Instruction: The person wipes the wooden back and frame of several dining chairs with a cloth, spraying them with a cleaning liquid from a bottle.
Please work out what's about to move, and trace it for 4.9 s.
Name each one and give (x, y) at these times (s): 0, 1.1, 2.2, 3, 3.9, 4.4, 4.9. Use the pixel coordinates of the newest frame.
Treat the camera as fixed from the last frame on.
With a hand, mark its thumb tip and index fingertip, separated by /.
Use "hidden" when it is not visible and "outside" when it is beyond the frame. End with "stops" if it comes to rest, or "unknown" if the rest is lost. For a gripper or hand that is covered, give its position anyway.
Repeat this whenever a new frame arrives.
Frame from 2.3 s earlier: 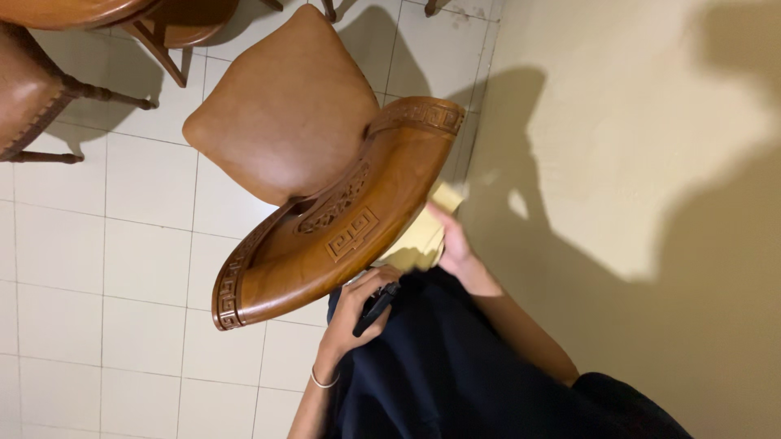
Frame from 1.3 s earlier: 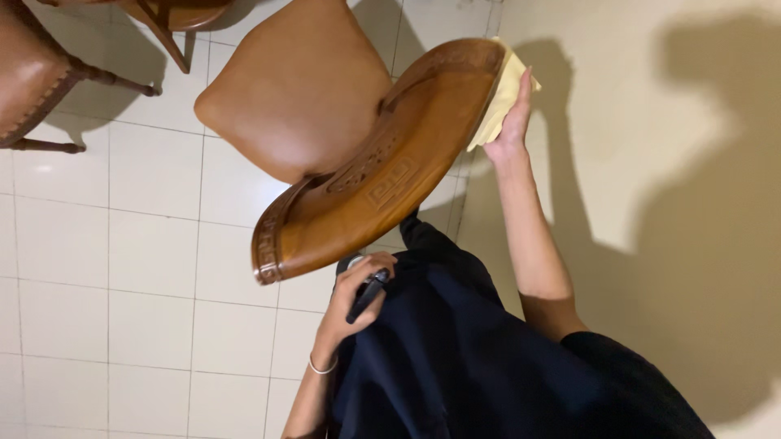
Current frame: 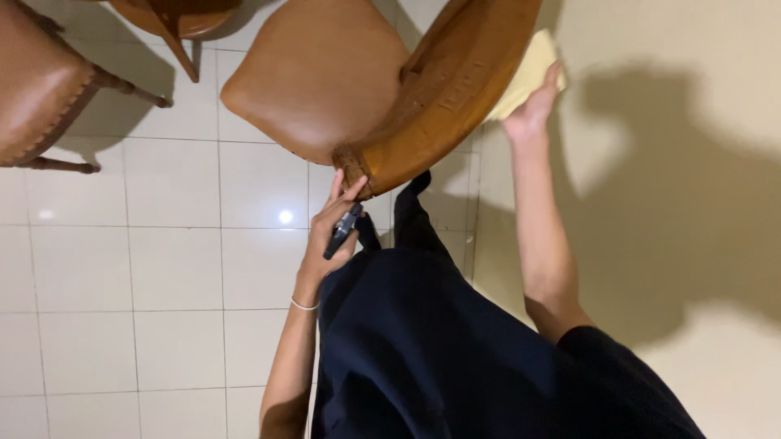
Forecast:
yellow cloth: (531, 76) (425, 145) (379, 190) (385, 182) (511, 103) (539, 40) outside
clear spray bottle with black nozzle: (344, 230) (328, 249) (295, 261) (348, 247) (529, 125) (573, 63) outside
left hand: (346, 231)/(359, 217) (333, 252)/(343, 235) (299, 266)/(309, 236) (352, 252)/(360, 231) (539, 139)/(563, 114) (574, 76)/(598, 56) outside
right hand: (551, 64)/(517, 48) (398, 172)/(395, 132) (393, 226)/(361, 215) (405, 211)/(398, 210) (524, 96)/(496, 107) (556, 3)/(541, 17) outside

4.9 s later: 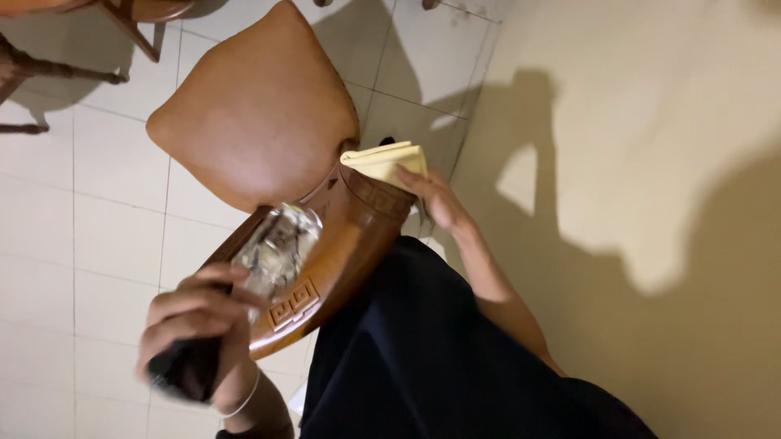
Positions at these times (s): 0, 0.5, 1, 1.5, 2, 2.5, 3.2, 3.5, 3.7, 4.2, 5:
yellow cloth: (388, 162) (345, 136) (343, 141) outside outside outside outside outside outside outside outside
clear spray bottle with black nozzle: (250, 283) (265, 187) (275, 137) (287, 94) outside outside outside outside outside outside outside
left hand: (248, 310)/(221, 315) (267, 193)/(258, 182) (300, 151)/(244, 121) (312, 94)/(277, 76) outside outside outside outside outside outside outside
right hand: (406, 172)/(389, 167) (344, 134)/(344, 148) (347, 139)/(340, 146) outside outside outside outside outside outside outside outside

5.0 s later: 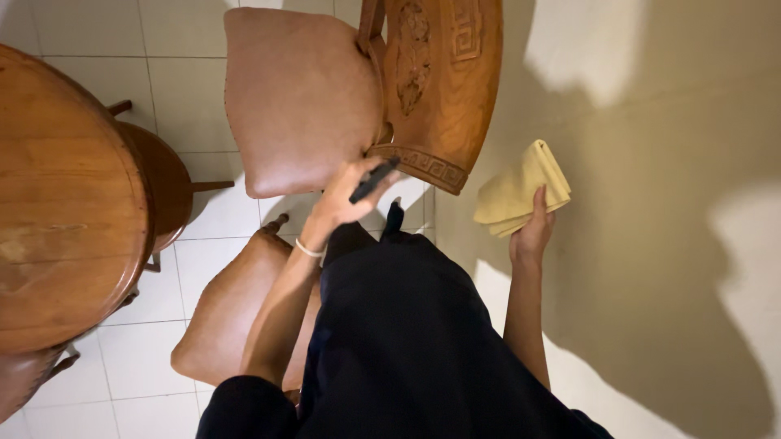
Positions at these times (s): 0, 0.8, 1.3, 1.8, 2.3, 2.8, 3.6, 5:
yellow cloth: (522, 191) (515, 183) (513, 176) outside outside (487, 4) outside outside
clear spray bottle with black nozzle: (364, 189) (337, 101) (332, 143) (306, 124) (309, 142) (317, 113) (309, 72) (303, 78)
left hand: (391, 176)/(392, 170) (359, 89)/(361, 78) (348, 139)/(356, 127) (313, 124)/(321, 95) (323, 129)/(321, 114) (332, 104)/(318, 77) (329, 79)/(299, 44) (492, 128)/(490, 83)
right hand: (545, 189)/(541, 176) (537, 186)/(535, 173) (531, 178)/(530, 170) (496, 10)/outside outside (476, 46)/(462, 4) outside (464, 36)/(444, 16)

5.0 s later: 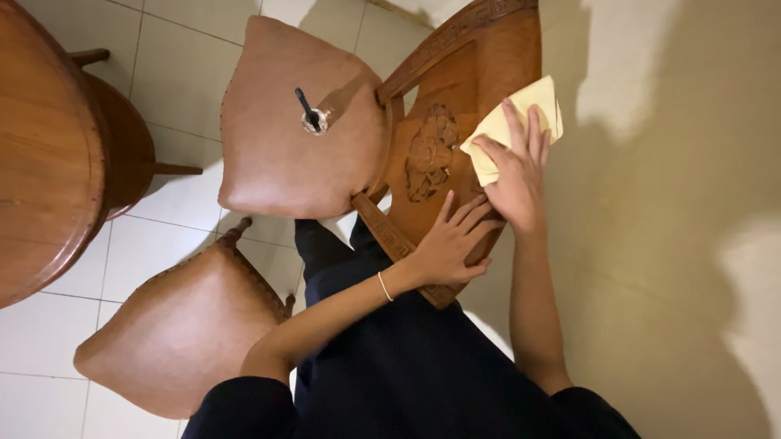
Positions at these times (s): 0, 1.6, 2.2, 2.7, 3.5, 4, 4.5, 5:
yellow cloth: (516, 128) (518, 30) (519, 114) (507, 59) (491, 209) (469, 245) (488, 216) (455, 283)
left hand: (489, 262)/(499, 221) (488, 262)/(500, 222) (487, 263)/(498, 222) (485, 266)/(502, 223) (446, 319)/(411, 238) (445, 314)/(413, 238) (447, 316)/(411, 237) (428, 308)/(423, 250)
right hand: (486, 164)/(474, 144) (511, 24)/(515, 12) (504, 139)/(493, 97) (494, 74)/(487, 51) (472, 242)/(448, 215) (455, 264)/(440, 233) (464, 230)/(460, 208) (439, 287)/(443, 265)

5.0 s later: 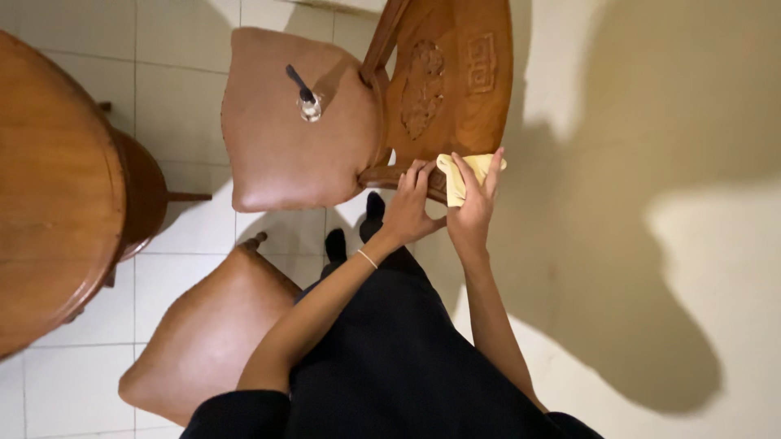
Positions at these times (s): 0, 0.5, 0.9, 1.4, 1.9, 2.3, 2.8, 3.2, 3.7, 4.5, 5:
yellow cloth: (470, 176) (489, 84) outside outside (490, 46) (486, 131) (447, 206) (453, 196) (369, 132) (409, 188) (446, 156)
left hand: (451, 220)/(433, 161) (433, 213)/(432, 162) (434, 206)/(434, 164) (437, 205)/(432, 163) (438, 207)/(429, 164) (439, 206)/(430, 164) (406, 195)/(408, 163) (431, 216)/(425, 168) (383, 145)/(374, 115) (388, 181)/(405, 157) (465, 162)/(441, 127)
right hand: (455, 186)/(454, 158) (486, 107)/(468, 70) (470, 1)/outside outside (482, 55)/(476, 47) (483, 156)/(476, 124) (424, 222)/(429, 187) (444, 206)/(462, 171) (465, 187)/(492, 157) (501, 157)/(482, 144) (501, 160)/(496, 154)

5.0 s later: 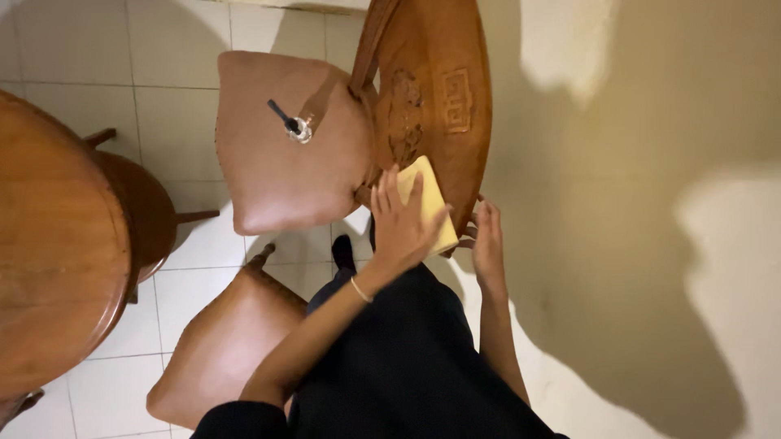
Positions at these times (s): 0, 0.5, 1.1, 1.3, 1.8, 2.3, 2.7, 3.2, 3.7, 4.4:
yellow cloth: (426, 204) (423, 202) outside (442, 38) (458, 138) (437, 33) (426, 1) (457, 134) outside (473, 139)
left hand: (446, 209)/(419, 174) (434, 196)/(420, 167) outside (456, 46)/(460, 16) (482, 161)/(475, 115) (444, 38)/outside outside (479, 148)/(497, 129) outside (498, 136)/(507, 125)
right hand: (484, 205)/(482, 191) (487, 188)/(465, 184) (509, 117)/(496, 104) (522, 118)/(494, 105) (521, 118)/(487, 108) (498, 118)/(478, 107) (501, 115)/(479, 106) (488, 133)/(469, 127) (499, 118)/(473, 108) (503, 129)/(487, 118)

